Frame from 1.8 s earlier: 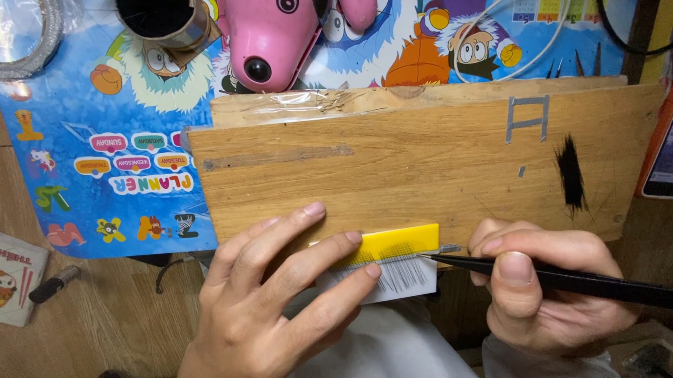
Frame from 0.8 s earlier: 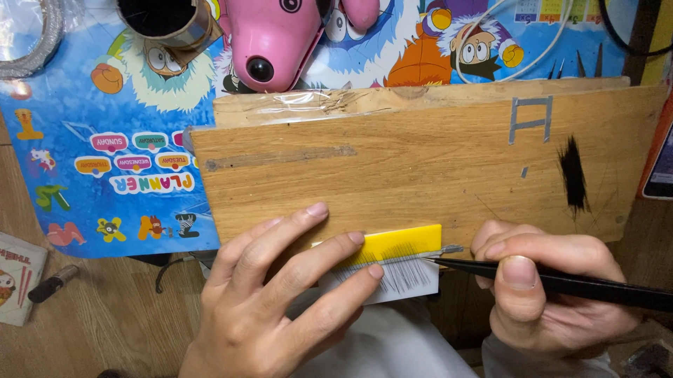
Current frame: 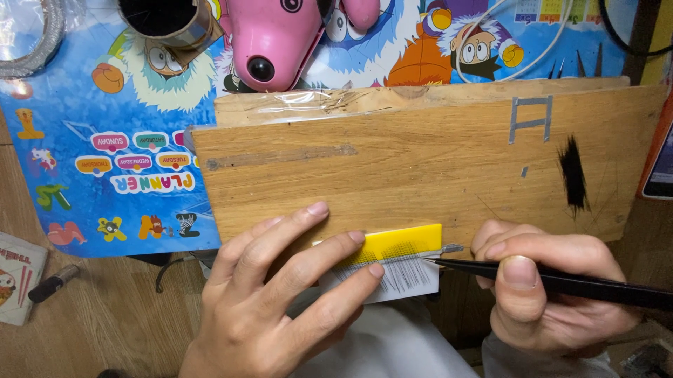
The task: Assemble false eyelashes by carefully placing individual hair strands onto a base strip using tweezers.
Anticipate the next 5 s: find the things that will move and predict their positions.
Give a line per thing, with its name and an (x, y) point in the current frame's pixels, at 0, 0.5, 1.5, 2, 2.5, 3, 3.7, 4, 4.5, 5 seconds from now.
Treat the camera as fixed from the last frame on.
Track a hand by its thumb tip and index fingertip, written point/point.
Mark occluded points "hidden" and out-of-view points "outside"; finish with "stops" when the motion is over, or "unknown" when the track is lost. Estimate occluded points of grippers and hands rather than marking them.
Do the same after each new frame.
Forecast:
black pointed tweezers: (559, 281) (560, 281) (559, 280) (562, 279) (568, 274) outside (650, 322) (624, 321) (603, 327) (645, 322)
left hand: (356, 283)/(377, 272) (357, 283)/(379, 272) (357, 283)/(379, 272) (354, 281)/(379, 271) (356, 281)/(380, 269) (363, 300)/(380, 264) (367, 299)/(371, 265) (369, 304)/(372, 263) (369, 301)/(374, 265) (368, 296)/(374, 264)
right hand: (518, 259)/(505, 253) (515, 258)/(503, 250) (517, 257)/(504, 251) (521, 257)/(508, 249) (526, 251)/(509, 246) outside/(635, 284) (583, 299)/(588, 266) (556, 287)/(565, 261) (548, 295)/(556, 272) (594, 303)/(591, 271)

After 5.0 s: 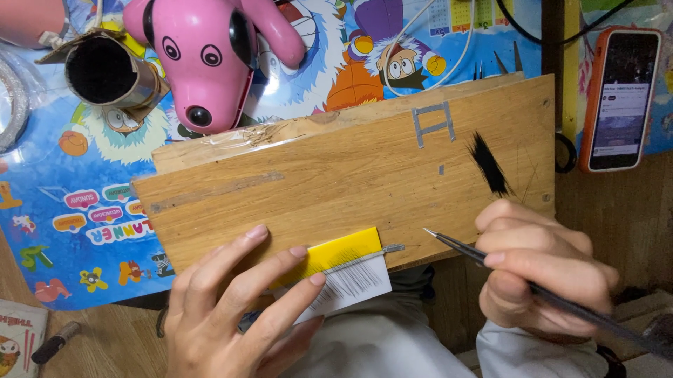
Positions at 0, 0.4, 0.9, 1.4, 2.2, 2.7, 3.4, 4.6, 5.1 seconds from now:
black pointed tweezers: (547, 296) (619, 148) (604, 140) (609, 149) (587, 158) (589, 152) (591, 152) (590, 124) (588, 124)
right hand: (501, 286)/(505, 257) (589, 113)/(578, 127) (560, 101)/(558, 116) (575, 112)/(567, 123) (539, 145)/(541, 136) (547, 148)/(537, 136) (539, 139)/(532, 140) (559, 99)/(549, 110) (560, 99)/(545, 113)

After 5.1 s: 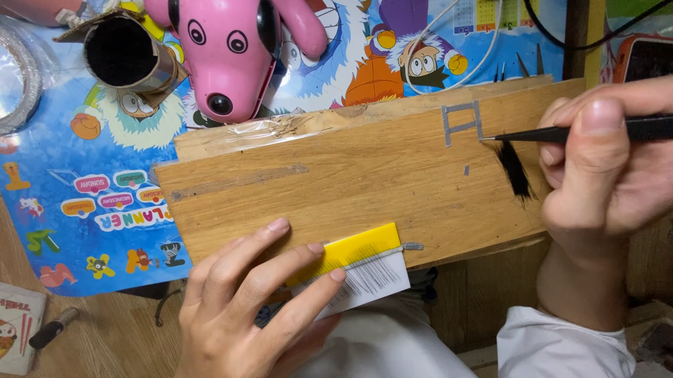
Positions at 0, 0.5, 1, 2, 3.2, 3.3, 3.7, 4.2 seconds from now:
black pointed tweezers: (625, 129) (624, 129) (629, 130) (636, 124) (629, 145) (621, 198) (528, 264) (520, 273)
left hand: (336, 304)/(339, 275) (336, 306)/(339, 275) (337, 305)/(340, 275) (336, 309)/(342, 275) (333, 303)/(342, 275) (334, 299)/(340, 274) (332, 287)/(344, 267) (336, 285)/(343, 268)
right hand: (598, 102)/(577, 116) (599, 102)/(575, 116) (606, 104)/(580, 120) (612, 94)/(584, 116) (646, 128)/(596, 157) (642, 191)/(607, 191) (495, 252)/(480, 253) (485, 262)/(475, 265)

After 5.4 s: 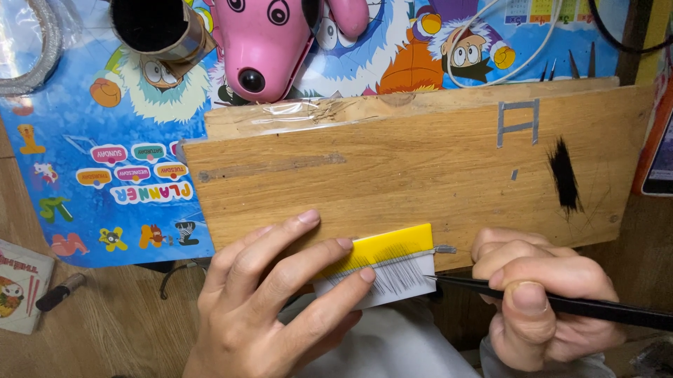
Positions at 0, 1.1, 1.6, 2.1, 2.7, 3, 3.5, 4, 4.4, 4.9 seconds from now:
left hand: (355, 294)/(370, 279) (355, 293)/(373, 278) (355, 293)/(373, 278) (358, 289)/(373, 279) (358, 290)/(373, 278) (358, 289)/(373, 277) (355, 290)/(373, 277) (355, 291)/(373, 275) (355, 288)/(376, 278) (381, 339)/(378, 273)
right hand: (523, 287)/(505, 285) (523, 282)/(508, 276) (525, 280)/(514, 271) (524, 276)/(510, 269) (523, 285)/(513, 273) (523, 285)/(513, 274) (522, 285)/(509, 272) stops

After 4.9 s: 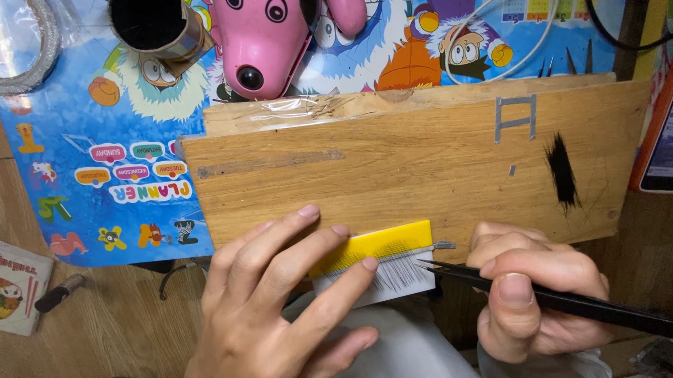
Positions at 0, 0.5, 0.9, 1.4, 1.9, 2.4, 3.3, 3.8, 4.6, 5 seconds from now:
black pointed tweezers: (547, 297) (546, 300) (546, 302) (568, 311) (495, 361) (472, 355) (473, 345) (479, 345) (470, 340) (497, 348)
left hand: (374, 335)/(371, 270) (397, 328)/(410, 254) (395, 313)/(408, 251) (385, 304)/(410, 256) (387, 336)/(392, 268) (361, 291)/(404, 270) (357, 294)/(402, 267) (359, 294)/(403, 270) stops
right hand: (512, 280)/(501, 267) (511, 279)/(501, 270) (515, 283)/(500, 272) (538, 295)/(519, 285) (476, 346)/(465, 348) (467, 328)/(449, 339) (467, 349)/(453, 334) (466, 362)/(457, 336) (454, 355)/(448, 329) (473, 360)/(470, 328)

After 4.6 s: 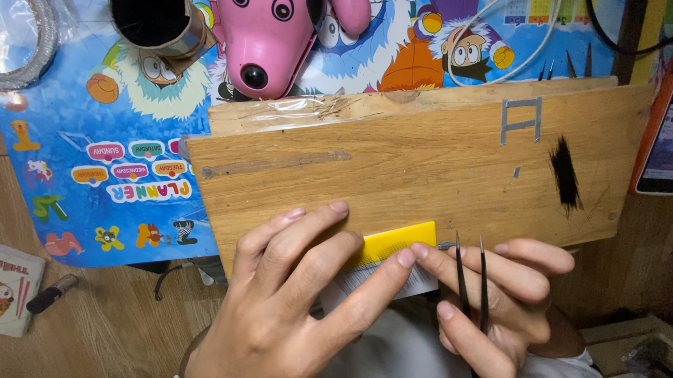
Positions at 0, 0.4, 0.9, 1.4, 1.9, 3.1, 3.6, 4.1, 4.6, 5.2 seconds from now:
black pointed tweezers: (474, 331) (502, 338) (547, 322) (533, 315) (533, 318) stops
left hand: (367, 281)/(412, 259) (365, 284)/(409, 262) (372, 284)/(389, 249) stops
right hand: (459, 346)/(452, 320) (478, 350)/(474, 319) (539, 342)/(499, 281) (495, 324)/(464, 269) (494, 322)/(466, 271) (492, 327)/(466, 272) (494, 327)/(468, 272) (506, 332)/(473, 275) stops

